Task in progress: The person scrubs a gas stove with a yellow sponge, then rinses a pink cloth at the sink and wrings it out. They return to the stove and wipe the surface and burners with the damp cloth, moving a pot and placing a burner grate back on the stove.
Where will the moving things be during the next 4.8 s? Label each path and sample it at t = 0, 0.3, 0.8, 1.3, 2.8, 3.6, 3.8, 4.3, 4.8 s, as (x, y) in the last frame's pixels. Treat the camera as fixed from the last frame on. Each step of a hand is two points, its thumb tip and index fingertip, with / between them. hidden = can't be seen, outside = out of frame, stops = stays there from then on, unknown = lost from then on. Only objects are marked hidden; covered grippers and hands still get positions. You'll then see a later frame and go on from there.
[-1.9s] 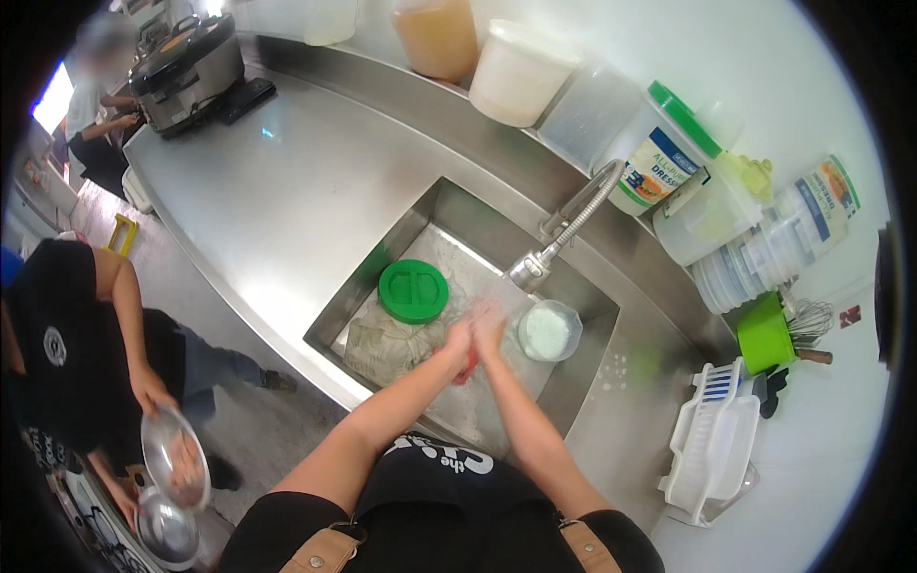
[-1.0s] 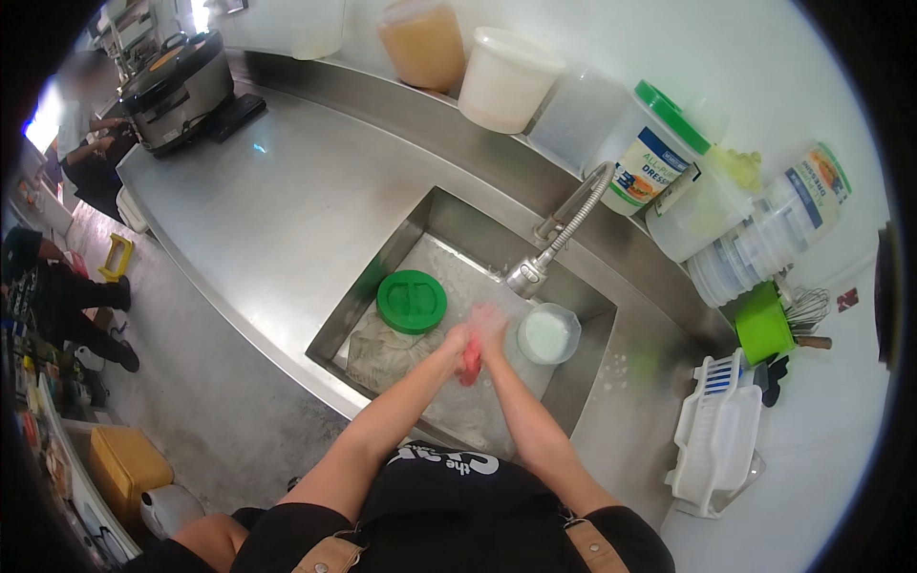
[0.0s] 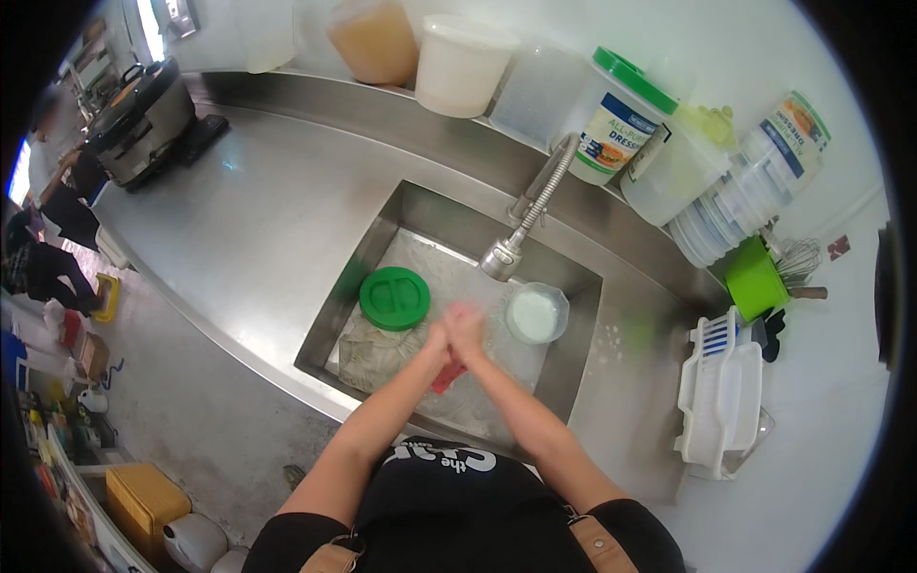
pink cloth: (451, 367) (466, 346) (498, 304) (448, 336) (463, 317) (468, 327) (467, 320) (476, 315) (448, 331)
left hand: (460, 312)/(473, 313) (476, 299)/(474, 292) (491, 335)/(486, 312) (488, 351)/(476, 338) (473, 306)/(457, 301) (492, 297)/(477, 282) (489, 294)/(470, 276) (449, 285)/(458, 285) (410, 283)/(415, 284)
right hand: (445, 305)/(450, 313) (484, 294)/(476, 295) (530, 273)/(520, 264) (473, 312)/(450, 317) (483, 293)/(451, 292) (488, 299)/(460, 300) (472, 295)/(444, 295) (490, 301)/(471, 293) (476, 341)/(468, 328)

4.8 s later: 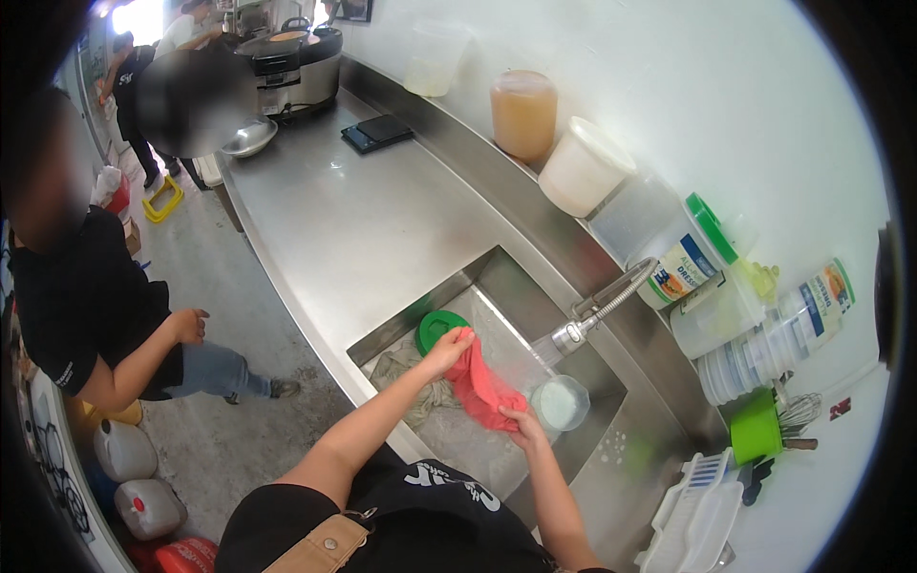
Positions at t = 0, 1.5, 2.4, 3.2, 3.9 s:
pink cloth: (484, 387) (509, 382) (470, 380) (440, 351) (423, 372)
left hand: (473, 332)/(473, 335) (509, 344)/(514, 357) (505, 363)/(488, 379) (436, 323)/(427, 338) (421, 347)/(422, 359)
right hand: (504, 404)/(501, 391) (528, 366)/(514, 362) (433, 405)/(438, 401) (453, 389)/(451, 383) (602, 330)/(601, 323)

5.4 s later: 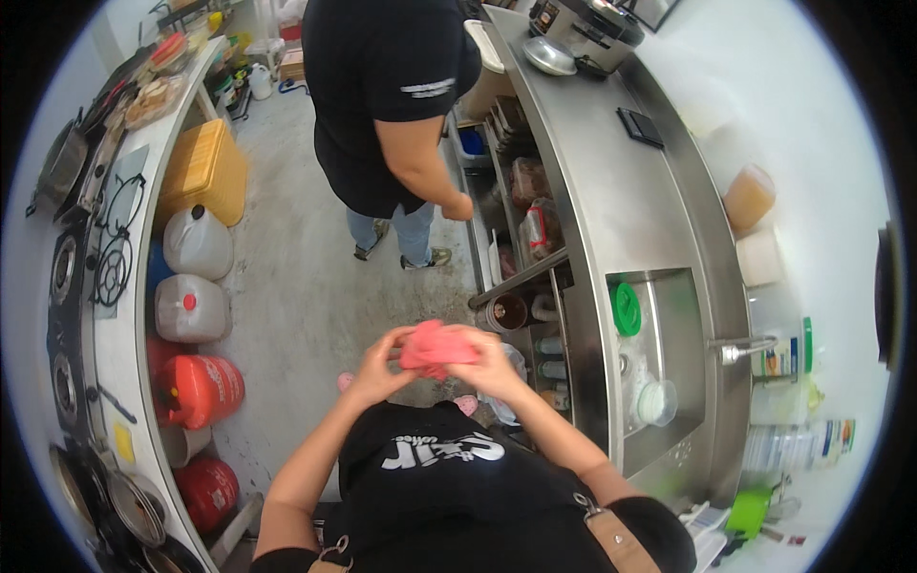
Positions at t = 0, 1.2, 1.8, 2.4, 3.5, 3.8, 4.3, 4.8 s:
pink cloth: (437, 348) (152, 350) (76, 350) (81, 336) (92, 403) (96, 430) (88, 280) (86, 323)
left hand: (422, 373)/(413, 339) (156, 391)/(146, 396) (66, 362)/(61, 366) (124, 424)/(122, 436) (146, 424)/(145, 432) (147, 427)/(146, 435) (130, 421)/(126, 426) (128, 412)/(123, 417)
right hand: (443, 365)/(435, 342) (156, 300)/(153, 300) (94, 340)/(86, 327) (81, 356)/(74, 349) (103, 413)/(94, 417) (104, 444)/(96, 449) (91, 282)/(84, 275) (88, 340)/(83, 320)

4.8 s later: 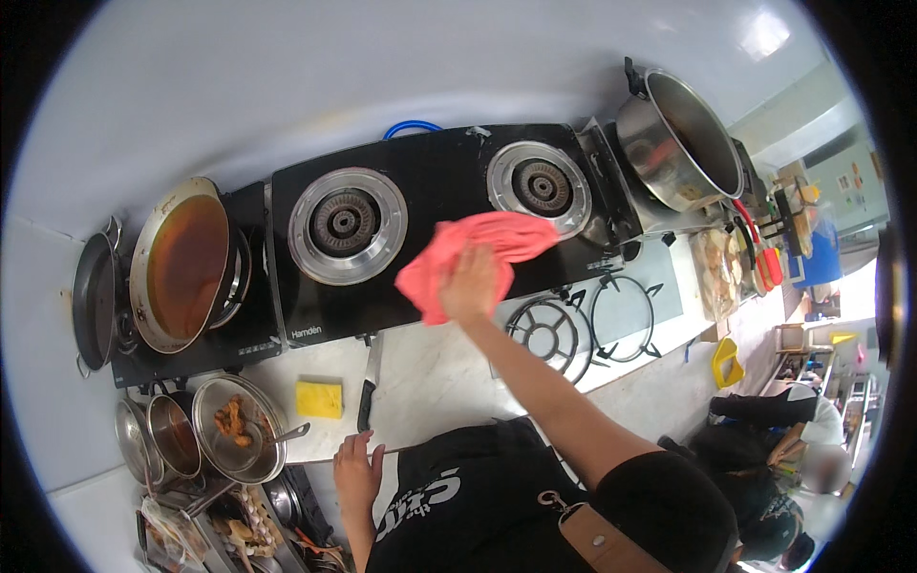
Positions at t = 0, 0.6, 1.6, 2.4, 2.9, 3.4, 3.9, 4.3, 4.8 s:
pink cloth: (470, 258) (452, 167) (529, 252) (546, 179) (524, 189) (574, 217) (579, 186) (566, 250) (574, 265)
left hand: (382, 449)/(370, 434) (376, 489)/(360, 479) (386, 483)/(365, 469) (378, 490)/(349, 473) (370, 480)/(342, 458) (371, 466)/(345, 444) (382, 455)/(357, 432) (389, 447)/(370, 425) (356, 462)/(333, 441)
right hand: (445, 266)/(472, 243) (451, 148)/(473, 133) (527, 265)/(532, 233) (574, 212)/(583, 204) (498, 220)/(507, 193) (581, 227)/(579, 207) (582, 199)/(582, 175) (565, 264)/(583, 245) (569, 269)/(592, 256)

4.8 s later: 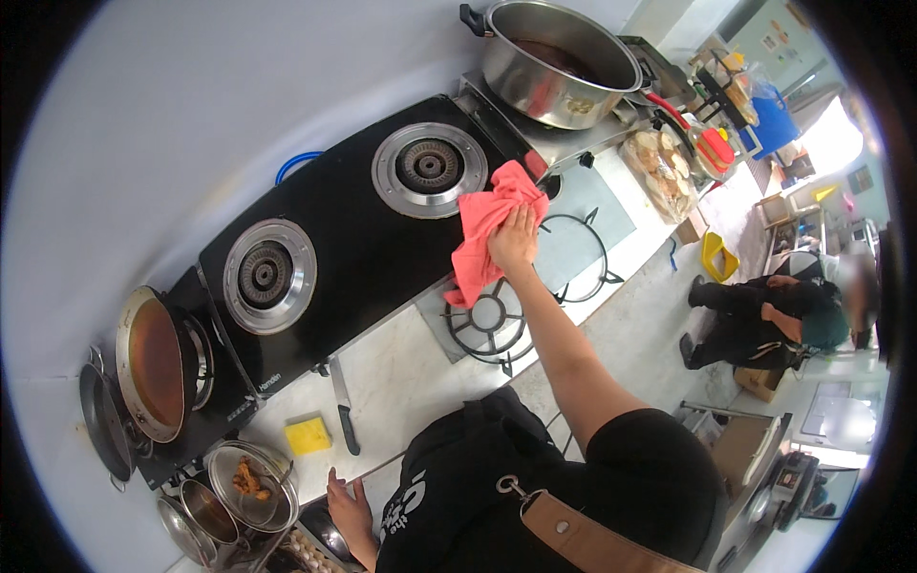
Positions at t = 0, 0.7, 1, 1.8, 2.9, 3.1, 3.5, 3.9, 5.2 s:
pink cloth: (496, 225) (496, 224) (496, 215) (425, 137) (448, 222) (381, 231) (370, 163) (443, 230) (373, 275)
left hand: (358, 482)/(332, 470) (369, 483)/(341, 470) (377, 488)/(348, 472) (397, 488)/(365, 474) (382, 472)/(354, 458) (376, 481)/(346, 468) (396, 510)/(361, 502) (372, 470)/(339, 457) (403, 451)/(375, 436)
right hand: (491, 231)/(511, 210) (493, 232)/(508, 205) (491, 197)/(500, 173) (396, 117)/(411, 102) (429, 253)/(434, 227) (362, 236)/(370, 210) (363, 151)/(385, 133) (456, 212)/(466, 195) (374, 311)/(353, 294)

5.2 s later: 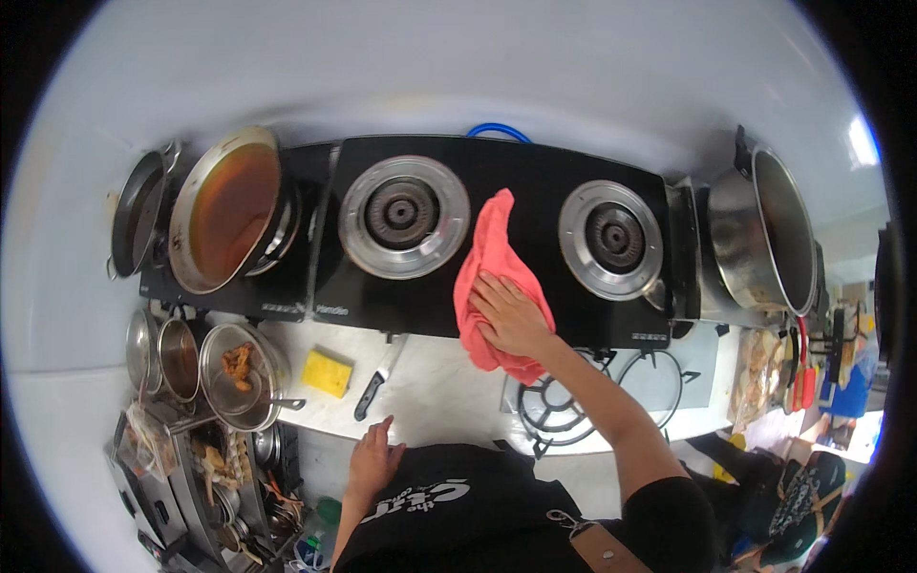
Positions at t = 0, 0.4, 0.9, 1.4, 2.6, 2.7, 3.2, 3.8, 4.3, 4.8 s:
pink cloth: (500, 291) (373, 298) (357, 230) (396, 166) (376, 203) (376, 202) (424, 273) (424, 213) (435, 284) (367, 207)
left hand: (402, 448)/(388, 419) (369, 454)/(352, 429) (350, 466)/(331, 444) (349, 465)/(331, 446) (337, 446)/(319, 432) (336, 444)/(318, 429) (340, 435)/(321, 405) (345, 441)/(325, 415) (339, 437)/(319, 411) (334, 446)/(309, 424)
right hand: (477, 322)/(469, 293) (348, 311)/(343, 281) (335, 206)/(351, 181) (405, 155)/(397, 135) (375, 183)/(406, 171) (360, 192)/(392, 175) (446, 261)/(455, 243) (395, 195)/(388, 180) (425, 299)/(419, 273) (355, 180)/(391, 159)

